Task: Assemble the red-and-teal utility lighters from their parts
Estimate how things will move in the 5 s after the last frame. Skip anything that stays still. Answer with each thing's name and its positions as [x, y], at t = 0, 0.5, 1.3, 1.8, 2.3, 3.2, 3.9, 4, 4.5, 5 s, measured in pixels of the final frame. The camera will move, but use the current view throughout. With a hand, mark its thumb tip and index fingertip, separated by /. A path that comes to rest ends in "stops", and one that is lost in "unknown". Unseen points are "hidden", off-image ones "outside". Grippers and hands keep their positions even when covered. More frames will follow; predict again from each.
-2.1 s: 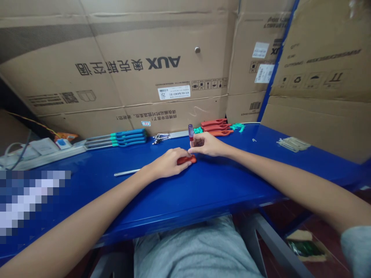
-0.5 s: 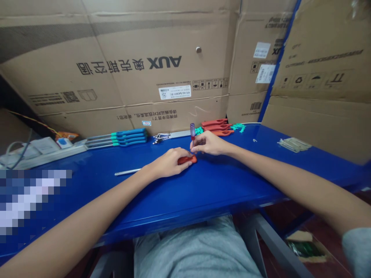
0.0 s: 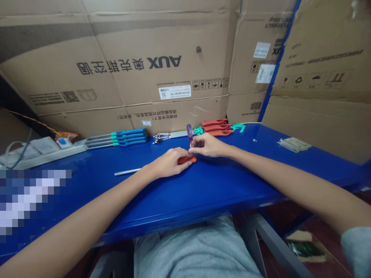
small screwdriver with purple-red handle: [191, 137] [192, 137] [191, 136] [193, 136] [192, 137] [194, 135] [195, 136] [196, 136] [199, 137] [190, 138]

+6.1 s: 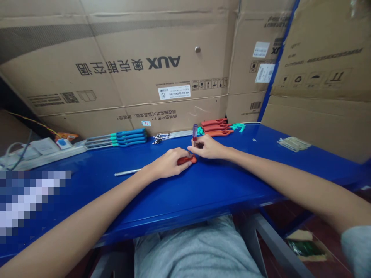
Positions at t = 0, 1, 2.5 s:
small screwdriver with purple-red handle: [195, 136] [193, 135] [210, 136]
left hand: [192, 163]/[194, 162] [192, 163]/[194, 161] [178, 169]/[176, 160]
right hand: [189, 148]/[198, 152] [191, 150]/[190, 150] [193, 137]/[207, 143]

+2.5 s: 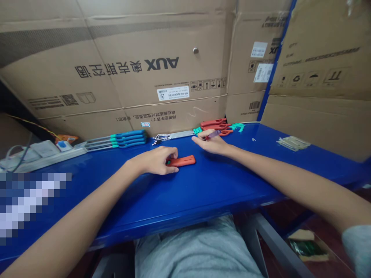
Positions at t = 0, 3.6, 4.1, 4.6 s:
small screwdriver with purple-red handle: [209, 137] [222, 128] [208, 140] [213, 129]
red utility lighter with metal nozzle: [174, 162] [120, 149] stops
red lighter shell half: hidden [206, 138] [181, 158] [188, 156]
red lighter shell half: hidden [206, 137] [181, 156] [188, 155]
right hand: [192, 137]/[206, 143] [206, 125]/[216, 137] [186, 137]/[200, 153] [193, 137]/[207, 144]

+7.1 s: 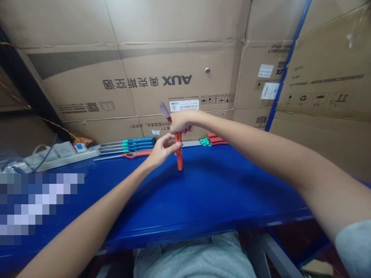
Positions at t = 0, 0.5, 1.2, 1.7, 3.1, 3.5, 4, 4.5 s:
small screwdriver with purple-red handle: [168, 117] [164, 120] [199, 113] [236, 111] [221, 155] stops
red lighter shell half: [179, 153] [182, 152] [183, 155] [191, 163] [190, 158] [193, 159] [196, 162] [195, 163]
red lighter shell half: [180, 152] [183, 151] [198, 145] [215, 139] [198, 170] stops
left hand: [184, 145]/[180, 141] [180, 145]/[177, 141] [178, 150]/[174, 148] [183, 168]/[180, 164] [178, 160]/[184, 151] [190, 167]/[187, 165] [188, 169]/[187, 169] [185, 171]/[186, 169]
right hand: [176, 138]/[177, 138] [168, 139]/[169, 136] [193, 133]/[196, 134] [222, 128]/[226, 132] [205, 155]/[217, 161] [206, 155]/[220, 159] stops

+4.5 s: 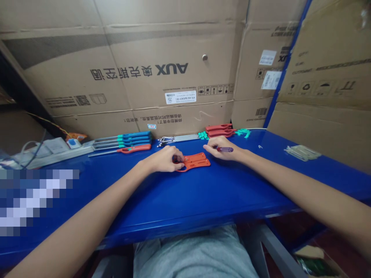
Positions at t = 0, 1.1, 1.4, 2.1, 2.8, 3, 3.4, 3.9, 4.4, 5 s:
small screwdriver with purple-red handle: [221, 149] [219, 147] [217, 150] [214, 159] [203, 156] [201, 151] [201, 159] hidden hidden hidden
red lighter shell half: [192, 158] [193, 157] [191, 158] [191, 158] [192, 158] [187, 154] [186, 153] [186, 152] [185, 152] [182, 151]
red lighter shell half: [194, 164] [194, 164] [193, 164] [194, 164] [193, 164] [189, 159] [188, 158] [187, 158] [187, 158] [184, 157]
left hand: [182, 165]/[183, 164] [179, 163]/[181, 165] [179, 163]/[181, 166] [180, 164]/[182, 167] [180, 163]/[181, 167] [176, 160]/[177, 163] [175, 160]/[177, 163] [176, 160]/[178, 163] [175, 160]/[178, 163] [176, 159]/[175, 163]
right hand: [204, 147]/[217, 151] [204, 154]/[213, 160] [200, 156]/[209, 162] [200, 152]/[206, 156] [208, 162]/[211, 161] [207, 157]/[208, 158] [202, 163]/[202, 164] [200, 162]/[202, 166] [198, 161]/[202, 164] [194, 160]/[196, 160]

